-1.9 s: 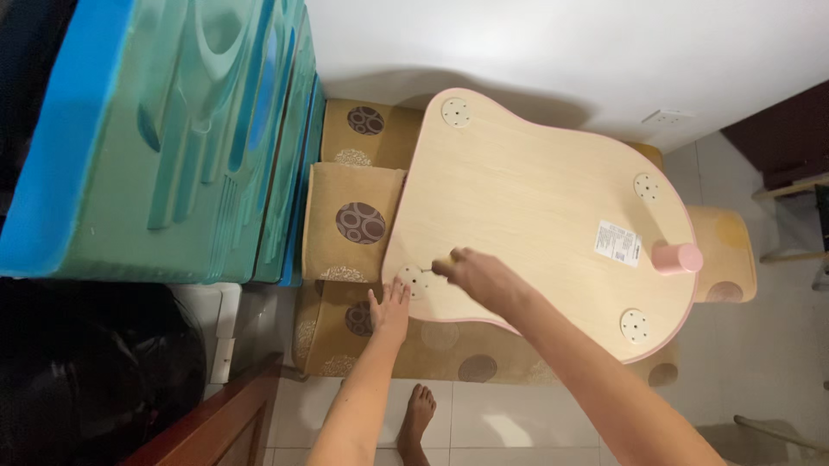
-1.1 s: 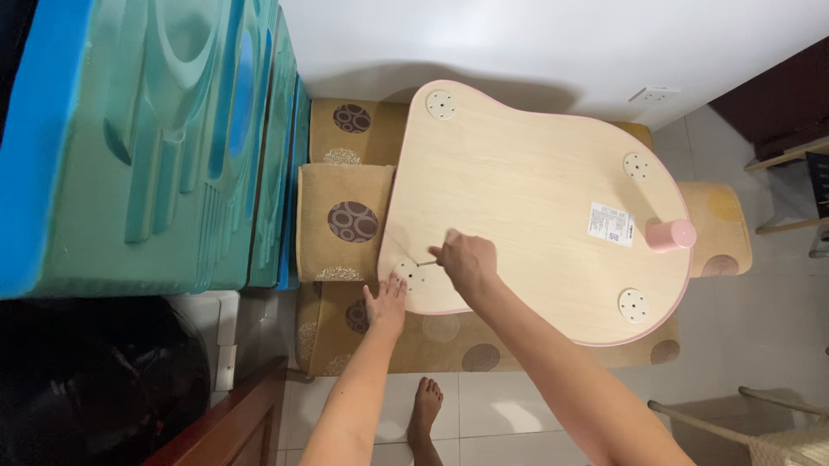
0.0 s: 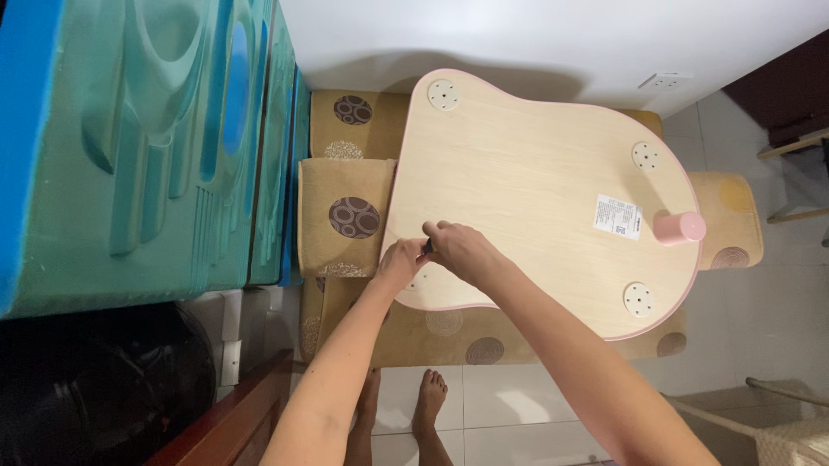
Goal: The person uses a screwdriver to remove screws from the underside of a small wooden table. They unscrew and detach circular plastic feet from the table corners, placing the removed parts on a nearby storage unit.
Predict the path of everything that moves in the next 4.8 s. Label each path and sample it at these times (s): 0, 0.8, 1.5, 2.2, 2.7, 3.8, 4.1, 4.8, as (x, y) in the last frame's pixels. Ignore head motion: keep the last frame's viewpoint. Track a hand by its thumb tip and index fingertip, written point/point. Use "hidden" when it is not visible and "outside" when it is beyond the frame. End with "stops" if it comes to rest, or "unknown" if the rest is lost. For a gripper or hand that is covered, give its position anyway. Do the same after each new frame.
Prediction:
left hand: (432, 257)/(427, 255) (433, 253)/(427, 250) (445, 253)/(435, 242) (441, 252)/(432, 239) (433, 256)/(433, 242) (434, 261)/(432, 247) (438, 256)/(430, 249) (437, 253)/(428, 240)
right hand: (428, 257)/(437, 242) (424, 240)/(454, 247) (434, 258)/(452, 238) (442, 243)/(429, 234) (444, 246)/(418, 237) (440, 247)/(430, 246) (427, 244)/(446, 241) (425, 243)/(446, 242)

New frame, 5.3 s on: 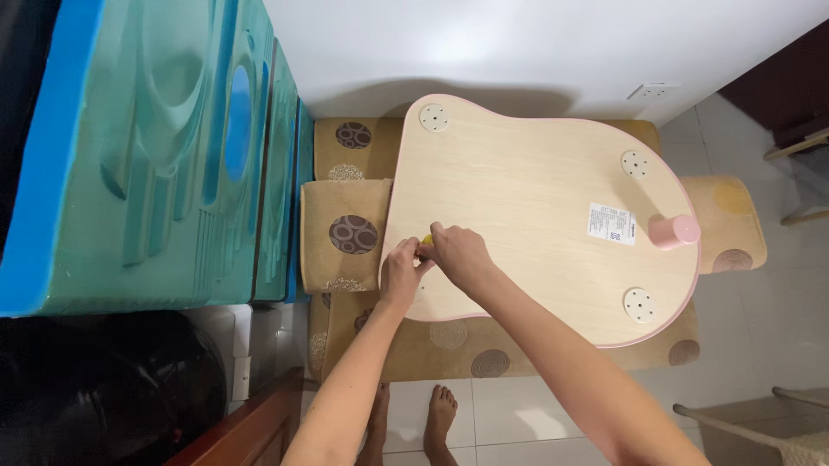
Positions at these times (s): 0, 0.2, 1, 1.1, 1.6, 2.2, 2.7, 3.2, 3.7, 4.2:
right hand: (425, 253)/(439, 250) (432, 258)/(430, 249) (431, 261)/(421, 254) (427, 258)/(447, 251) (420, 270)/(422, 247) (421, 266)/(442, 252) (427, 258)/(434, 245) (435, 262)/(425, 251) (423, 255)/(442, 244) (439, 259)/(434, 252)

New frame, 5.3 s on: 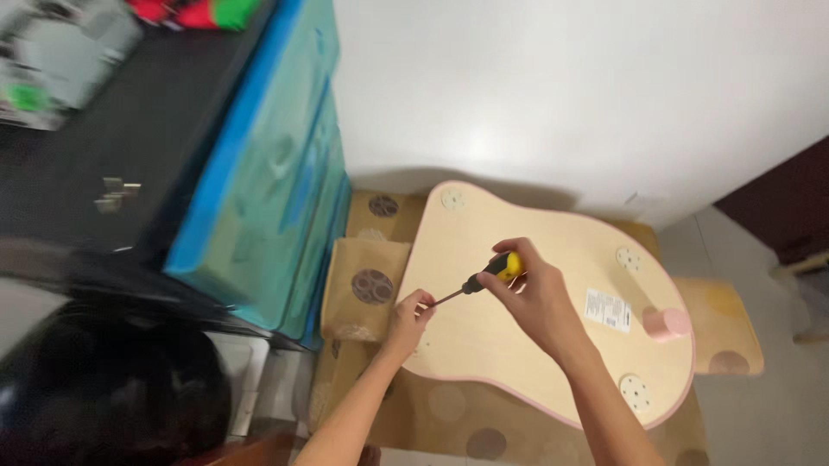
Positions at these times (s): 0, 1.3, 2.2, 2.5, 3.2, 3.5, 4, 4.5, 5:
black and yellow screwdriver: (475, 282) (266, 112) (344, 103) (342, 111) (349, 128) (357, 127) (470, 282) (456, 333) (455, 329)
small metal screw: (427, 307) (198, 146) hidden hidden hidden hidden hidden hidden hidden
left hand: (434, 310)/(431, 305) (200, 155)/(199, 139) (210, 152)/(218, 145) (209, 152)/(217, 144) (206, 146)/(213, 133) (207, 115)/(212, 108) (445, 282)/(446, 279) (439, 344)/(441, 339) (440, 344)/(442, 339)
right hand: (484, 278)/(499, 253) (297, 65)/(332, 58) (401, 59)/(418, 65) (399, 69)/(417, 72) (408, 91)/(423, 94) (422, 90)/(437, 89) (480, 268)/(498, 255) (452, 333)/(464, 321) (451, 327)/(462, 317)

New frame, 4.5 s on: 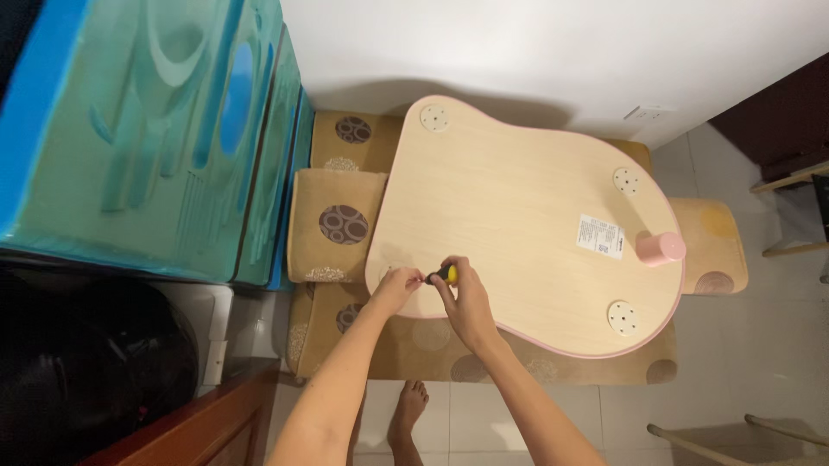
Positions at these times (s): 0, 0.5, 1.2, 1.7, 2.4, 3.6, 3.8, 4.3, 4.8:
black and yellow screwdriver: (438, 277) (436, 272) (426, 278) (424, 280) hidden (430, 262) (424, 270) (431, 266) (422, 276)
left hand: (421, 283)/(424, 277) (423, 283)/(424, 277) (403, 281)/(407, 271) (390, 304)/(365, 282) (386, 307)/(368, 280) (435, 278)/(429, 268) (434, 280)/(428, 265) stops
right hand: (433, 277)/(447, 264) (432, 271)/(445, 258) (425, 286)/(423, 266) (421, 282)/(439, 276) (431, 296)/(413, 284) (422, 274)/(444, 266) (427, 276)/(435, 265) (425, 271)/(448, 268) (433, 278)/(421, 264)

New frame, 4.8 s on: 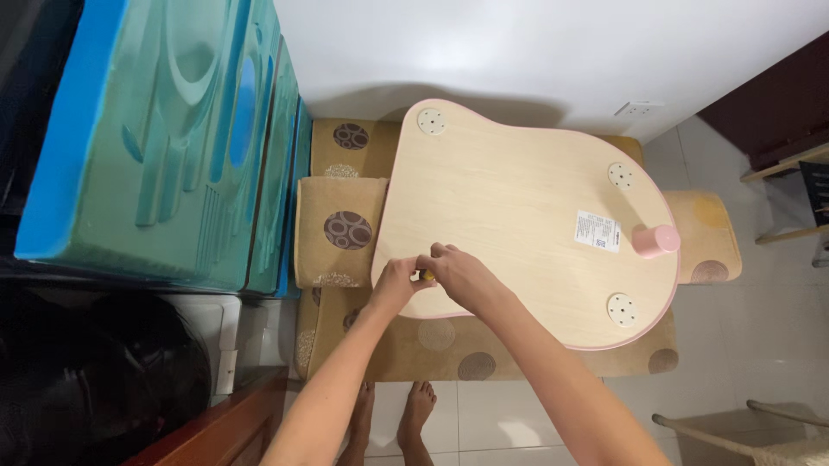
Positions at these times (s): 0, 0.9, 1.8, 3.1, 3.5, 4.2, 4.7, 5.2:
right hand: (436, 275)/(424, 262) (425, 267)/(450, 269) (428, 272)/(437, 269) (425, 267)/(447, 265) (431, 280)/(425, 267) (435, 280)/(427, 276) (439, 273)/(425, 251) (448, 277)/(423, 269)

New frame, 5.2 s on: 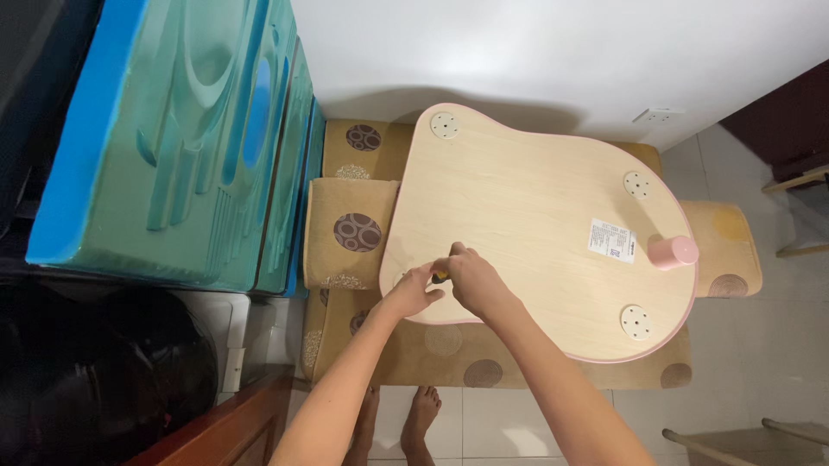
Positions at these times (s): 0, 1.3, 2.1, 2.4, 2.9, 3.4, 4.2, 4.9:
black and yellow screwdriver: (439, 276) (439, 274) (445, 262) (466, 254) (372, 130) outside outside outside
small metal screw: hidden hidden (420, 283) (419, 262) (280, 132) (42, 20) hidden hidden
left hand: (445, 293)/(446, 269) (439, 289)/(437, 270) (422, 283)/(421, 280) (428, 263)/(425, 258) (289, 140)/(287, 127) (51, 28)/(35, 13) (63, 44)/(67, 41) (49, 6)/(53, 7)
right hand: (458, 281)/(433, 272) (433, 280)/(449, 269) (442, 266)/(456, 259) (476, 247)/(495, 238) (481, 68)/(515, 49) outside outside outside

